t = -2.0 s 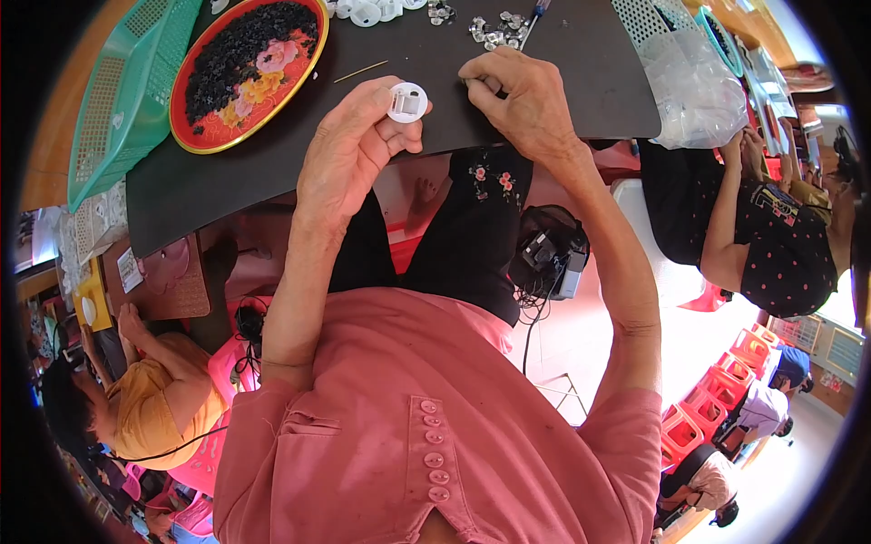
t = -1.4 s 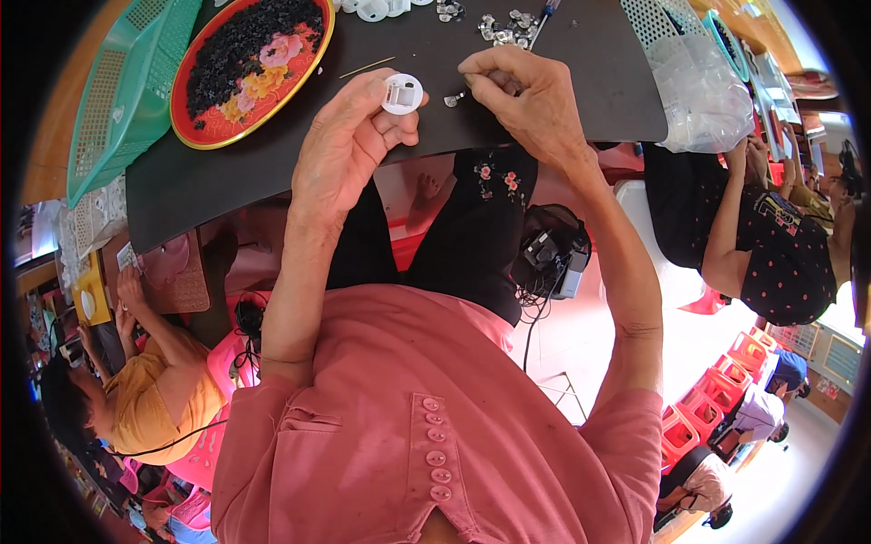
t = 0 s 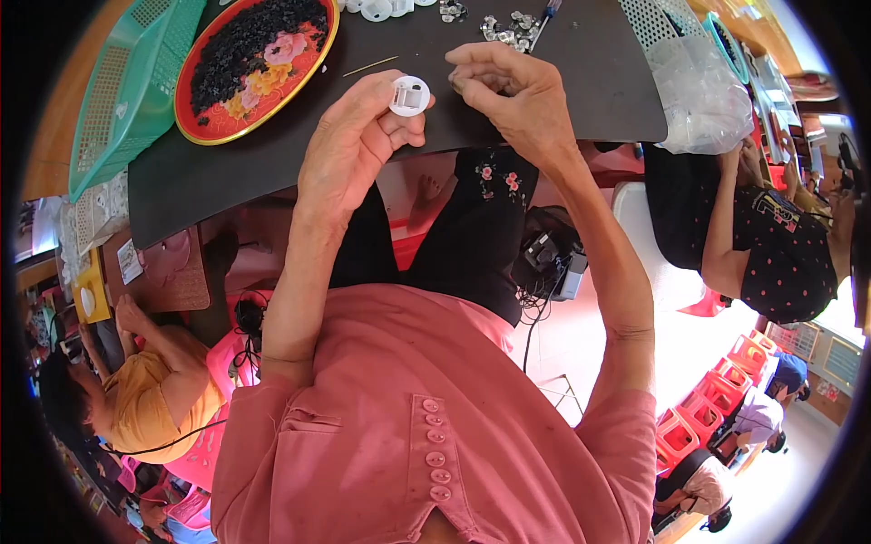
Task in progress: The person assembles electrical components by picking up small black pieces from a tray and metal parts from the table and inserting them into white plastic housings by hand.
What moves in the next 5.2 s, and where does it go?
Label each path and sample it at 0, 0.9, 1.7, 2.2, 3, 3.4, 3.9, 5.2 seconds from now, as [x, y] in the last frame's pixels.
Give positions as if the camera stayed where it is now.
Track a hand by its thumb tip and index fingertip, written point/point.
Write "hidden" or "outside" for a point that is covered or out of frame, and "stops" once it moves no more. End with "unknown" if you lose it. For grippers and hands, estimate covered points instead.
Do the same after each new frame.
round white plastic housing: [410, 95] [411, 104] [415, 106] [414, 114] [420, 121] [420, 122] [416, 125] [417, 117]
small metal contact clip: [456, 86] hidden [422, 104] hidden hidden hidden hidden [412, 117]
left hand: [380, 85]/[410, 80] [387, 90]/[422, 83] [389, 94]/[424, 87] [391, 96]/[428, 88] [395, 100]/[434, 105] [395, 101]/[432, 114] [395, 104]/[429, 115] [397, 107]/[429, 104]
right hand: [464, 83]/[453, 60] [431, 106]/[419, 88] [438, 100]/[423, 86] [429, 110]/[419, 101] [435, 116]/[421, 104] [427, 117]/[420, 109] [424, 116]/[417, 109] [440, 110]/[424, 93]

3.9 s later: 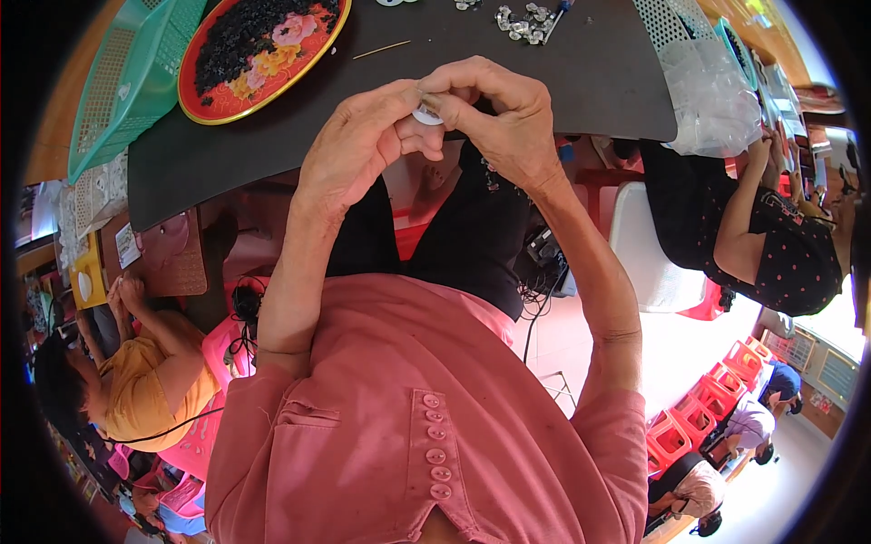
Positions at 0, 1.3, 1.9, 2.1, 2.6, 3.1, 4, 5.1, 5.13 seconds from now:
round white plastic housing: [427, 110] [428, 103] [423, 108] [428, 107] [431, 104] [429, 103] [422, 89] [435, 112] [434, 113]
left hand: [407, 88]/[441, 101] [408, 91]/[441, 90] [404, 95]/[440, 88] [406, 98]/[445, 92] [406, 93]/[437, 85] [406, 89]/[440, 85] [385, 73]/[425, 66] [413, 99]/[444, 94] [412, 102]/[442, 95]
right hand: [436, 101]/[429, 93] [453, 96]/[437, 78] [437, 123]/[428, 103] [440, 124]/[437, 109] [453, 112]/[443, 101] [448, 110]/[438, 95] [461, 101]/[457, 84] [452, 104]/[451, 88] [450, 103]/[449, 89]

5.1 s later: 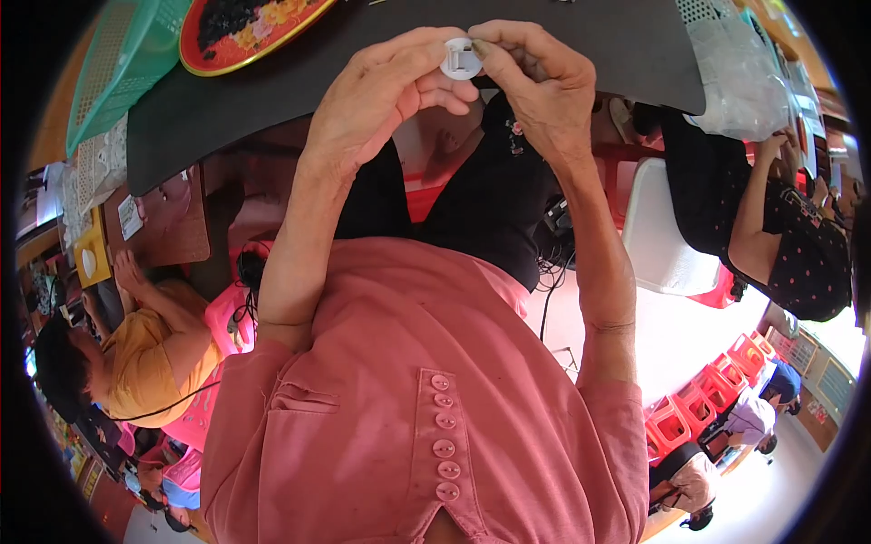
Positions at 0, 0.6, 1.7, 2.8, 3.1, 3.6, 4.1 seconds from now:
round white plastic housing: [460, 58] [450, 63] [452, 60] [441, 41] [438, 35] stops
right hand: [478, 50]/[478, 35] [473, 54]/[469, 39] [478, 55]/[469, 42] outside outside outside outside

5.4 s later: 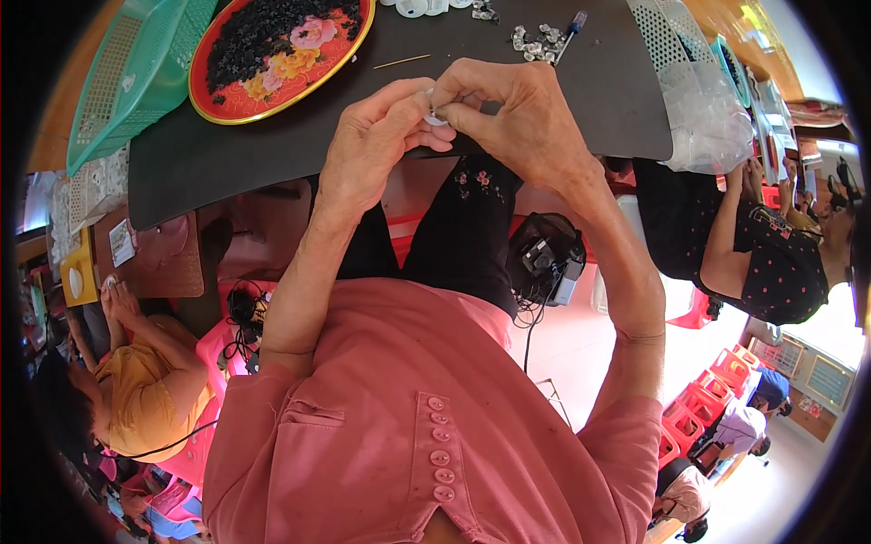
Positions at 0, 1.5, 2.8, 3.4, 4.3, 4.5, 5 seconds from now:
left hand: [421, 95]/[444, 89] [413, 97]/[444, 90] stops
right hand: [454, 109]/[449, 101] [457, 107]/[447, 97] [457, 110]/[445, 90] [454, 105]/[428, 80] [445, 112]/[441, 68] [443, 114]/[435, 76] [471, 106]/[462, 66]

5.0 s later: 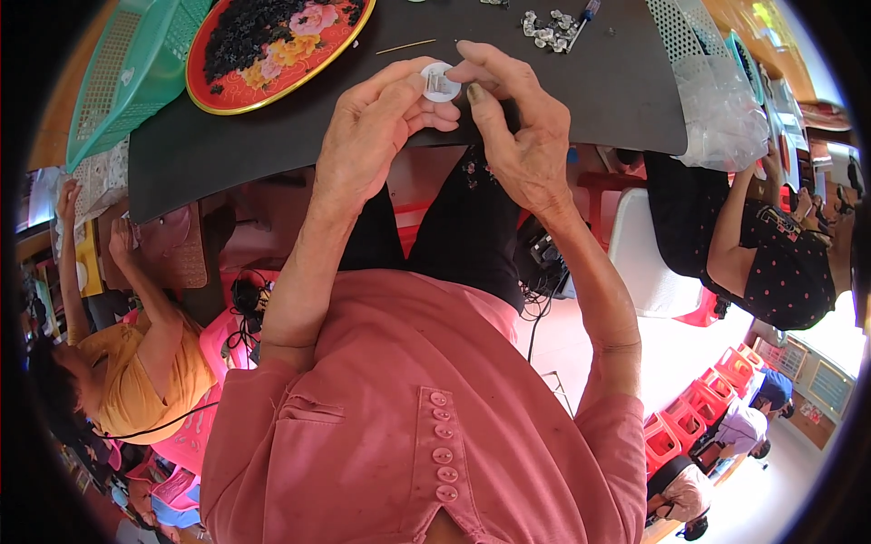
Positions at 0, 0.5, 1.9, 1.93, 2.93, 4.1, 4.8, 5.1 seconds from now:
round white plastic housing: [440, 82] [441, 110] [447, 97] [447, 97] [453, 100] [411, 124] [408, 119] [405, 117]
small metal contact clip: [434, 83] hidden [445, 97] [445, 97] [450, 100] [406, 126] [404, 121] [401, 119]
left hand: [414, 78]/[445, 68] [421, 84]/[452, 85] [430, 88]/[456, 76] [431, 87]/[457, 75] [424, 97]/[459, 85] [377, 103]/[421, 94] [369, 95]/[415, 91] [367, 94]/[412, 87]
right hand: [480, 93]/[470, 51] [455, 111]/[436, 76] [463, 92]/[457, 77] [463, 92]/[457, 78] [471, 94]/[468, 77] [420, 141]/[409, 94] [417, 135]/[394, 91] [417, 133]/[394, 94]

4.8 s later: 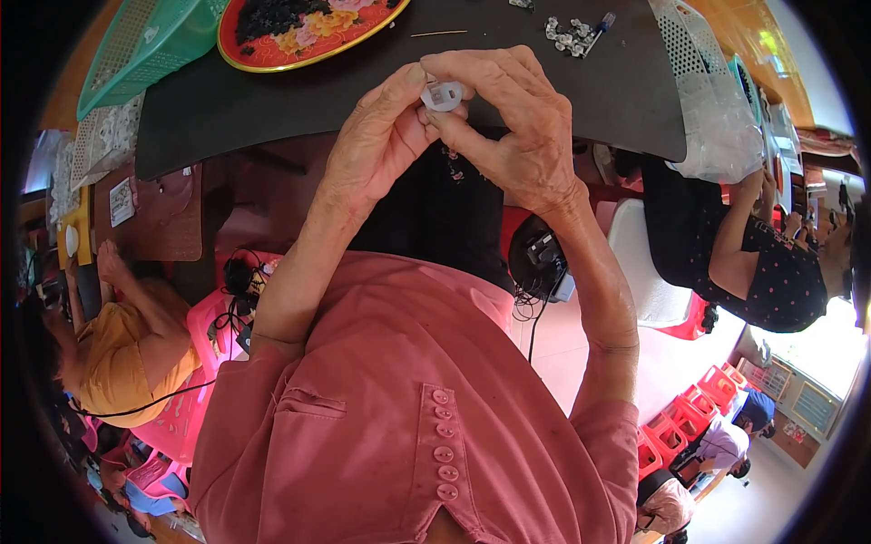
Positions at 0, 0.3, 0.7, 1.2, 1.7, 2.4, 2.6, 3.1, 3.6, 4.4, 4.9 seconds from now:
round white plastic housing: [441, 95] [439, 93] [441, 91] [437, 91] [437, 92] [434, 100] [430, 105] [432, 92] [425, 88] [431, 97] [420, 93]
small metal contact clip: [437, 97] [435, 95] [437, 90] [433, 92] [433, 92] [430, 93] [429, 93] [427, 93] [421, 89] [430, 98] [418, 94]
left hand: [407, 69]/[447, 72] [405, 68]/[446, 69] [401, 63]/[443, 63] [403, 68]/[443, 62] [403, 72]/[441, 65] [395, 74]/[439, 70] [395, 78]/[439, 75] [402, 71]/[443, 72] [389, 59]/[436, 64] [402, 68]/[445, 86] [400, 73]/[438, 79]
right hand: [448, 111]/[436, 65] [447, 110]/[436, 68] [452, 108]/[441, 71] [446, 109]/[439, 64] [445, 110]/[434, 73] [443, 115]/[432, 83] [441, 116]/[425, 86] [467, 94]/[466, 48] [471, 88]/[462, 53] [423, 2]/outside outside

